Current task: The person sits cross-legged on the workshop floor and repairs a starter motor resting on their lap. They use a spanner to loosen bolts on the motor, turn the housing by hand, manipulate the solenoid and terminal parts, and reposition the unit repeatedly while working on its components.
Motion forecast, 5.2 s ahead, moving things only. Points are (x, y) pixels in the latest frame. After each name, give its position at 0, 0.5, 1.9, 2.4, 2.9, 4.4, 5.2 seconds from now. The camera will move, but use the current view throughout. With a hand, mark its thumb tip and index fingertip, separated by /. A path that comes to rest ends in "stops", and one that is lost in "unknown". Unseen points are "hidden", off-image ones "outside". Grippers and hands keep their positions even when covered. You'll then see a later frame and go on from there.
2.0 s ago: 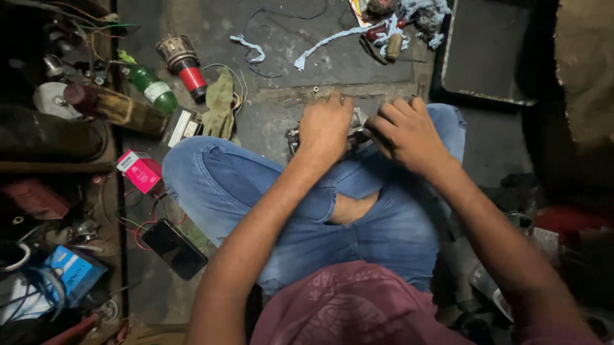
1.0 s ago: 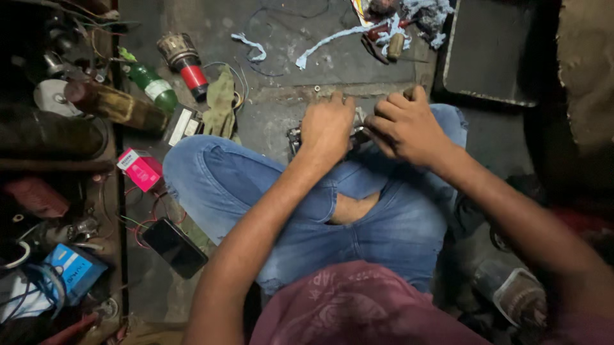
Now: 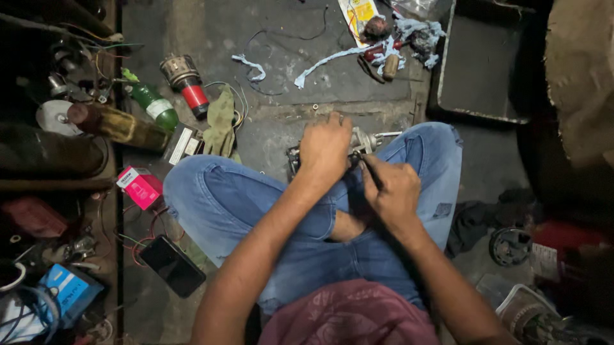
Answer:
starter motor: (338, 151) (336, 151) (337, 151) (337, 152) (337, 152) (333, 155) (348, 144)
left hand: (344, 159)/(343, 129) (343, 161)/(343, 134) (343, 145)/(347, 129) (343, 144)/(347, 132) (345, 142)/(348, 131) (358, 171)/(361, 161) (350, 161)/(350, 126)
right hand: (363, 168)/(364, 158) (361, 168)/(362, 154) (362, 153)/(376, 162) (366, 150)/(377, 166) (371, 158)/(371, 163) (377, 116)/(392, 109) (379, 179)/(380, 164)

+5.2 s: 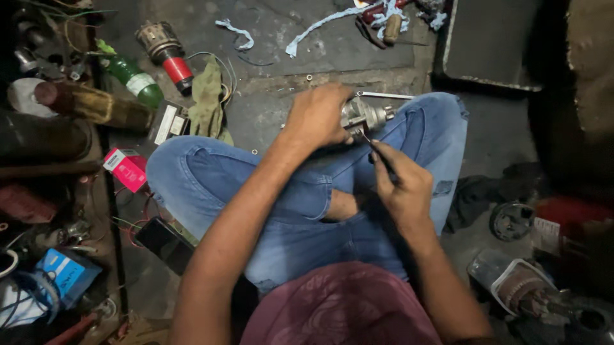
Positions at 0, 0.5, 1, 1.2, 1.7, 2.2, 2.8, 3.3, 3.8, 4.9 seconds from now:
small open-ended spanner: (372, 146) (374, 132) (383, 116) (390, 112) (384, 110) (382, 88) (379, 90) (374, 82) hidden (353, 65)
left hand: (347, 136)/(347, 98) (350, 129)/(348, 97) (349, 120)/(347, 93) (350, 130)/(343, 96) (344, 129)/(338, 97) (344, 124)/(340, 96) (346, 123)/(344, 94) (350, 99)/(345, 92) (349, 123)/(342, 93) (345, 148)/(345, 104)
right hand: (377, 156)/(378, 140) (379, 144)/(377, 127) (388, 128)/(383, 112) (383, 113)/(387, 103) (378, 107)/(378, 106) (369, 93)/(377, 91) (366, 100)/(391, 71) (364, 93)/(404, 58) (415, 79)/(436, 65) (393, 130)/(396, 113)

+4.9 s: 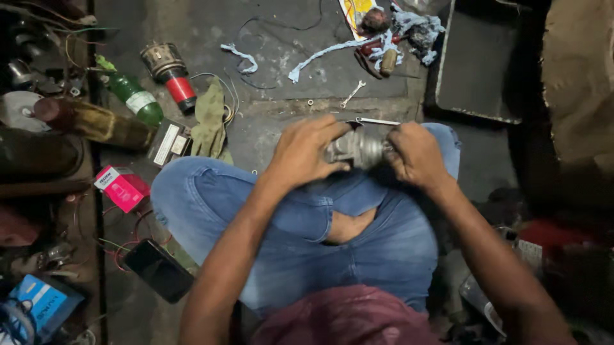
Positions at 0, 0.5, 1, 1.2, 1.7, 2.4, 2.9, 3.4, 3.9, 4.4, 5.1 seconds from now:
starter motor: (347, 149) (338, 140) (332, 117) (338, 117) (316, 118) (317, 122) (318, 125) (314, 125) (310, 123) (317, 128) (318, 130)
left hand: (344, 171)/(345, 129) (334, 157)/(342, 117) (325, 135)/(306, 100) (331, 130)/(315, 97) (309, 129)/(296, 95) (314, 145)/(295, 105) (310, 146)/(304, 102) (306, 148)/(298, 99) (303, 145)/(297, 95) (308, 148)/(304, 101) (311, 150)/(306, 100)
right hand: (388, 155)/(390, 138) (380, 143)/(380, 143) (374, 94)/(376, 110) (372, 91)/(374, 113) (355, 92)/(360, 111) (358, 104)/(362, 130) (347, 110)/(354, 144) (349, 113)/(352, 133) (355, 108)/(357, 131) (359, 111)/(355, 117) (360, 115)/(352, 130)

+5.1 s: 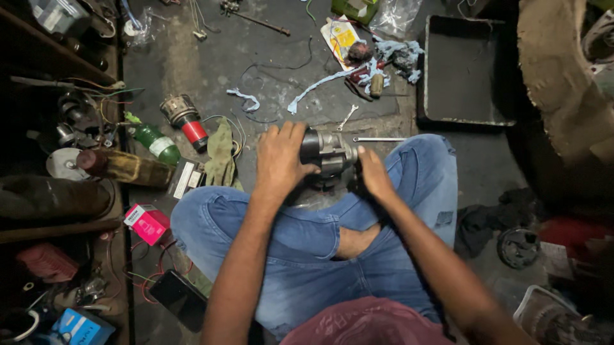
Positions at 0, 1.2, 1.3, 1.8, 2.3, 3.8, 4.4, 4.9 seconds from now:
right hand: (358, 136)/(354, 150) (356, 137)/(351, 148) (358, 138)/(353, 153) (363, 140)/(359, 159) (357, 133)/(358, 160) (348, 137)/(365, 162) (367, 134)/(357, 151) (355, 144)/(349, 148)

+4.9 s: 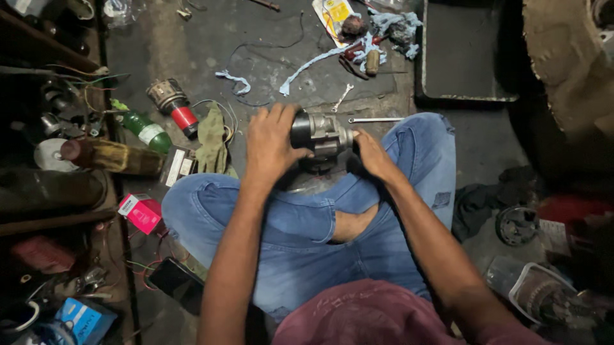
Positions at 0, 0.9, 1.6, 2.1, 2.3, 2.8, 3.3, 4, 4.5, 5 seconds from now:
left hand: (308, 158)/(297, 110) (309, 154)/(297, 106) (310, 155)/(297, 107) (310, 153)/(298, 105) (309, 155)/(295, 105) (311, 154)/(302, 106) (311, 153)/(302, 106) (313, 155)/(302, 105) (293, 127)/(277, 81) (248, 125)/(279, 107)
right hand: (352, 126)/(345, 130) (355, 122)/(353, 132) (353, 122)/(356, 133) (358, 127)/(356, 122) (358, 125)/(353, 134) (364, 122)/(360, 142) (362, 120)/(359, 145) (365, 118)/(359, 134) (329, 151)/(330, 107) (325, 141)/(331, 105)

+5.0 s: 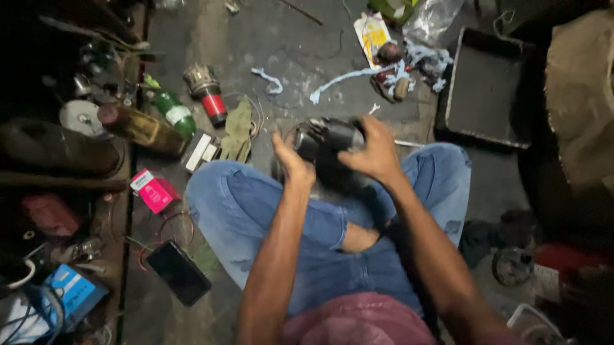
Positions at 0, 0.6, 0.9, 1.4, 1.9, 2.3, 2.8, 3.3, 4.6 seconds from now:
starter motor: (328, 146) (373, 150) (358, 150) (360, 151) (365, 153) stops
left hand: (270, 125)/(301, 114) (361, 118)/(373, 120) (339, 110)/(360, 123) (343, 115)/(365, 127) (342, 117)/(367, 126) (344, 125)/(359, 124) (341, 119)/(364, 125) (344, 120)/(367, 128) (346, 124)/(365, 131)
right hand: (342, 153)/(354, 121) (368, 175)/(385, 147) (353, 178)/(372, 151) (392, 166)/(379, 159) (390, 169)/(398, 162) (379, 186)/(393, 169) (387, 181)/(388, 171) (390, 165)/(389, 160) (391, 170)/(388, 169)

